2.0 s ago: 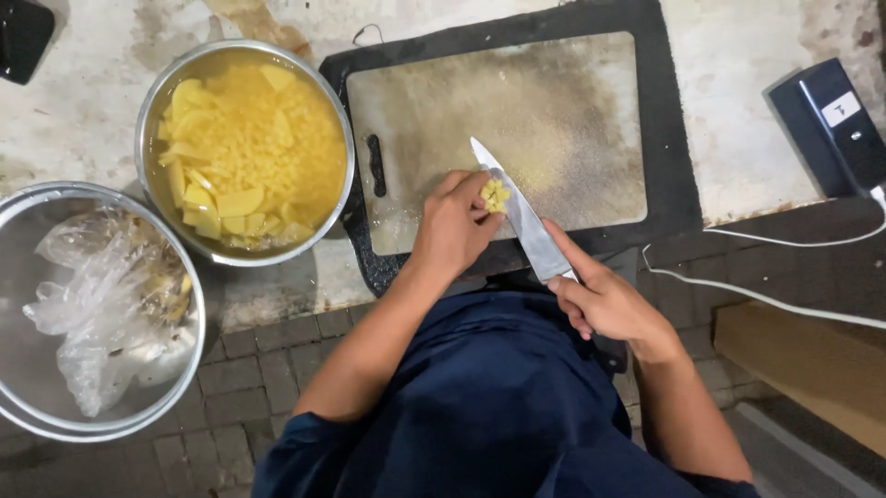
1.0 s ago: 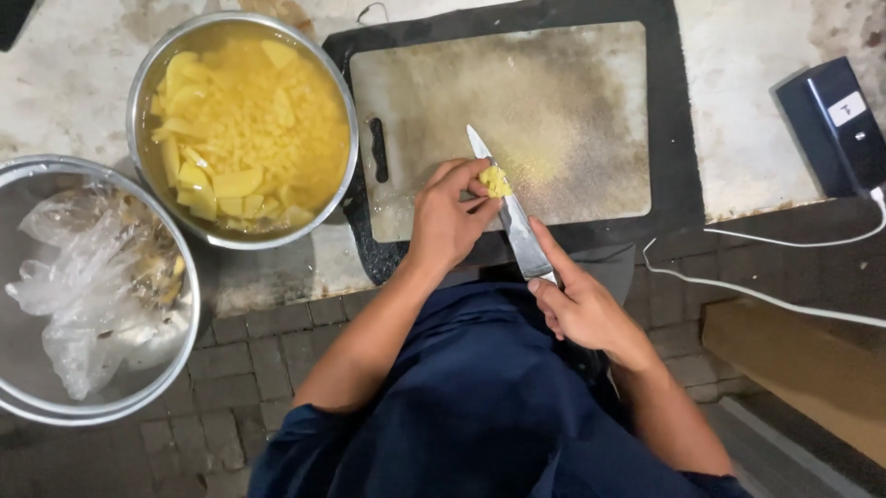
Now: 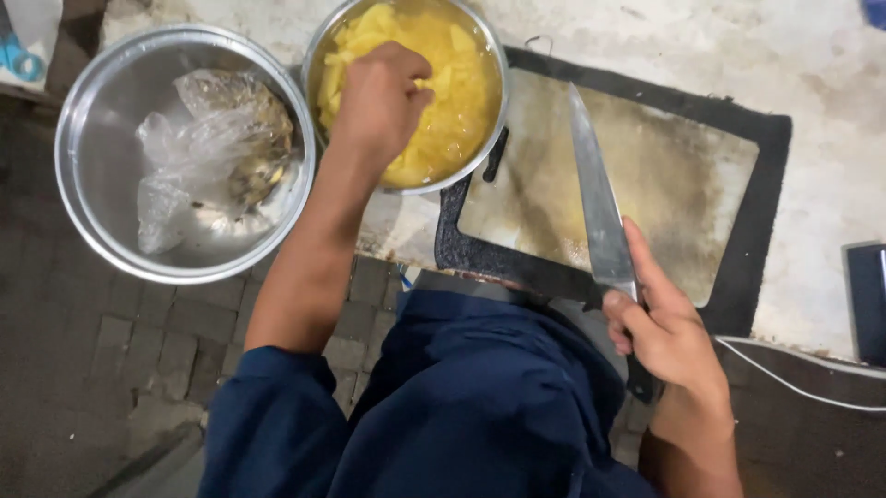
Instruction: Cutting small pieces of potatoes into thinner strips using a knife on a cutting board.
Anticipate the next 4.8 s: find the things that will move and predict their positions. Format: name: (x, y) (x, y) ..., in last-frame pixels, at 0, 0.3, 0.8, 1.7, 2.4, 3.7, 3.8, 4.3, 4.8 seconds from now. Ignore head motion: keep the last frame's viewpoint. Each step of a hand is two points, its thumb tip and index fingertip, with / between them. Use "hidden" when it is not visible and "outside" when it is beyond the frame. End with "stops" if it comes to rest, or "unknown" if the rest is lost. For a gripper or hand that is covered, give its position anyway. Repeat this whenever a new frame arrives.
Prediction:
kitchen knife with black handle: (609, 249) (640, 265) (651, 283) (627, 286) (630, 300) (628, 299) (626, 292) (624, 301) (658, 323)
small triangular potato piece: hidden hidden hidden (598, 215) (616, 234) stops
left hand: (424, 84)/(422, 82) (424, 81)/(434, 78) (463, 81)/(459, 58) (590, 225)/(585, 226) (613, 238)/(612, 242) (607, 235)/(606, 239) (607, 236)/(605, 239) (607, 232)/(603, 235) (608, 226)/(620, 225)
right hand: (611, 297)/(627, 222) (631, 323)/(652, 267) (637, 329)/(654, 292) (624, 349)/(637, 298) (626, 366)/(638, 310) (635, 368)/(636, 308) (633, 360)/(634, 299) (633, 370)/(631, 310) (656, 382)/(668, 323)

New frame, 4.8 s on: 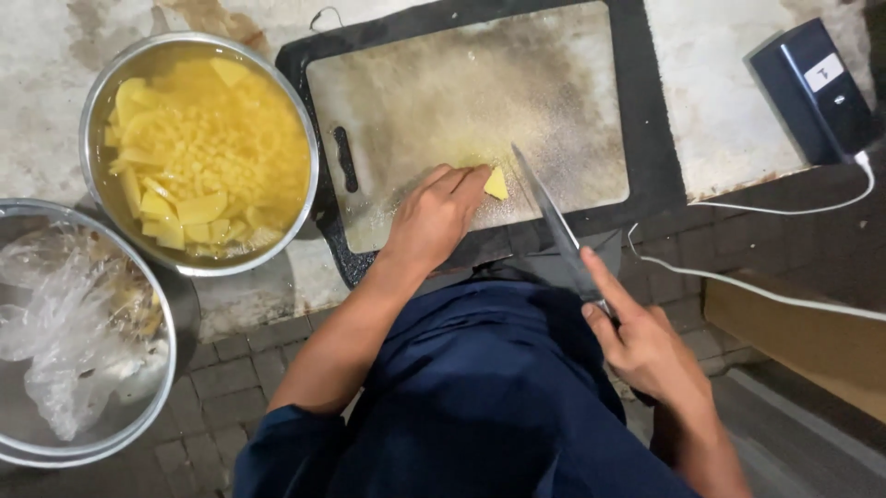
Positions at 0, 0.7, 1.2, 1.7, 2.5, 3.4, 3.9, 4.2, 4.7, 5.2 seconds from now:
kitchen knife with black handle: (573, 253) (567, 259) (553, 252) (542, 248) (536, 237) (523, 248) (525, 253) (529, 242) (577, 268) (543, 265)
left hand: (478, 184)/(490, 177) (502, 200)/(507, 189) (495, 203)/(492, 194) (496, 199)/(497, 191) (490, 202)/(489, 192) (478, 206)/(482, 202) (477, 206)/(481, 206) (476, 202)/(479, 201) (469, 207)/(488, 180) (483, 195)/(461, 121)
right hand: (593, 314)/(584, 248) (587, 327)/(578, 262) (581, 325)/(564, 261) (572, 315)/(551, 250) (567, 304)/(545, 241) (556, 316)/(533, 253) (558, 317)/(535, 256) (558, 311)/(539, 250) (608, 323)/(583, 280) (561, 302)/(557, 254)

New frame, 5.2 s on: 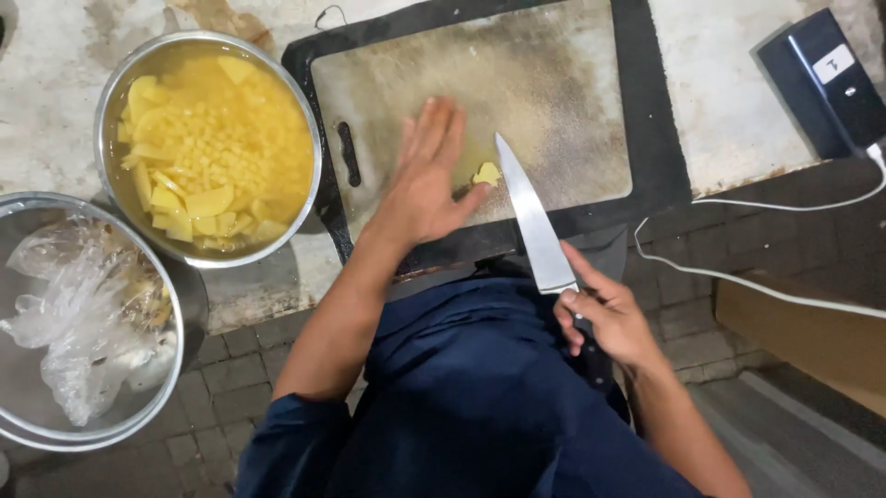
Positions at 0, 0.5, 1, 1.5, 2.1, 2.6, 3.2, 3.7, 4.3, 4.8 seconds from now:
kitchen knife with black handle: (548, 257) (509, 252) (486, 257) (369, 272) (566, 225) (543, 215) (539, 218) (542, 214) (530, 223) (512, 204)
small triangular potato piece: (486, 174) (388, 164) (269, 152) (118, 136) hidden hidden hidden hidden hidden hidden
long potato slice: hidden hidden hidden hidden hidden hidden hidden (444, 183) (474, 176) (469, 166)
left hand: (488, 186)/(465, 112) (489, 168)/(456, 118) (457, 159)/(423, 115) (65, 129)/(38, 101) (432, 161)/(444, 151) (178, 175)/(210, 119) (192, 196)/(191, 186) (426, 165)/(446, 165) (476, 184)/(476, 180) (470, 180)/(473, 179)
right hand: (567, 294)/(563, 246) (518, 276)/(517, 228) (477, 271)/(481, 210) (436, 320)/(404, 279) (571, 288)/(590, 227) (556, 278)/(569, 217) (551, 280)/(562, 220) (561, 275)/(564, 213) (569, 285)/(547, 232) (555, 262)/(523, 207)

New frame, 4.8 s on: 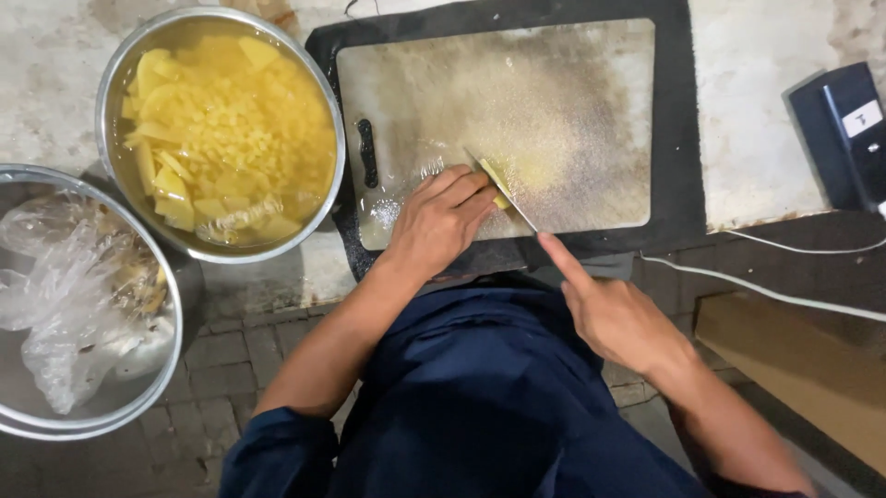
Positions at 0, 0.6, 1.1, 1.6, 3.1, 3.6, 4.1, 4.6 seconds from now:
kitchen knife with black handle: (533, 228) (541, 244) (546, 242) (528, 237) (541, 257) (548, 248) (530, 247) (525, 252)
long potato slice: (494, 185) (491, 184) (491, 188) (493, 181) (495, 209) stops
left hand: (494, 200)/(496, 198) (493, 201)/(493, 200) (489, 204)/(488, 203) (489, 202)/(491, 203) (502, 220)/(495, 198) (502, 223)/(493, 200) (494, 220)/(490, 204) (486, 223)/(483, 209)
right hand: (571, 292)/(544, 233) (584, 316)/(556, 255) (578, 306)/(557, 240) (566, 300)/(542, 236) (568, 329)/(554, 267) (576, 317)/(557, 247) (566, 313)/(544, 247) (561, 321)/(535, 256)

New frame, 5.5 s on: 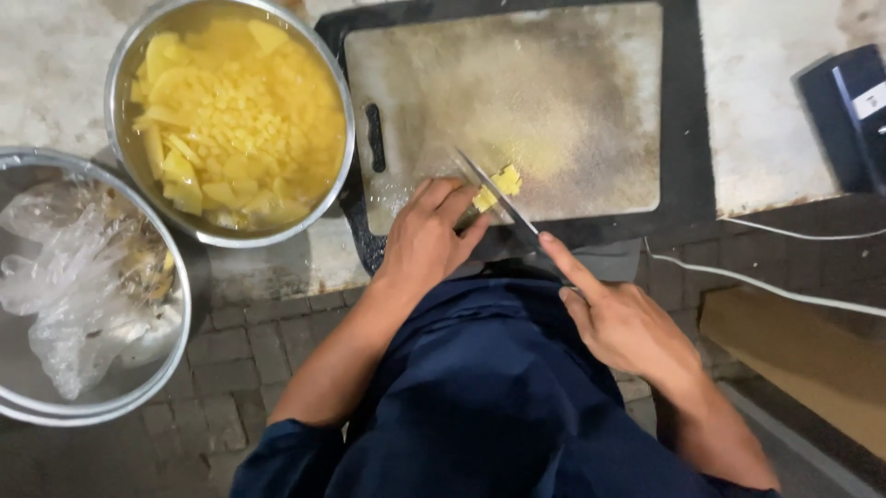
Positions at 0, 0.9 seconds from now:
kitchen knife with black handle: (530, 228) (573, 254)
left hand: (486, 208)/(477, 189) (482, 209)/(502, 154)
right hand: (570, 296)/(541, 231) (586, 287)/(584, 231)

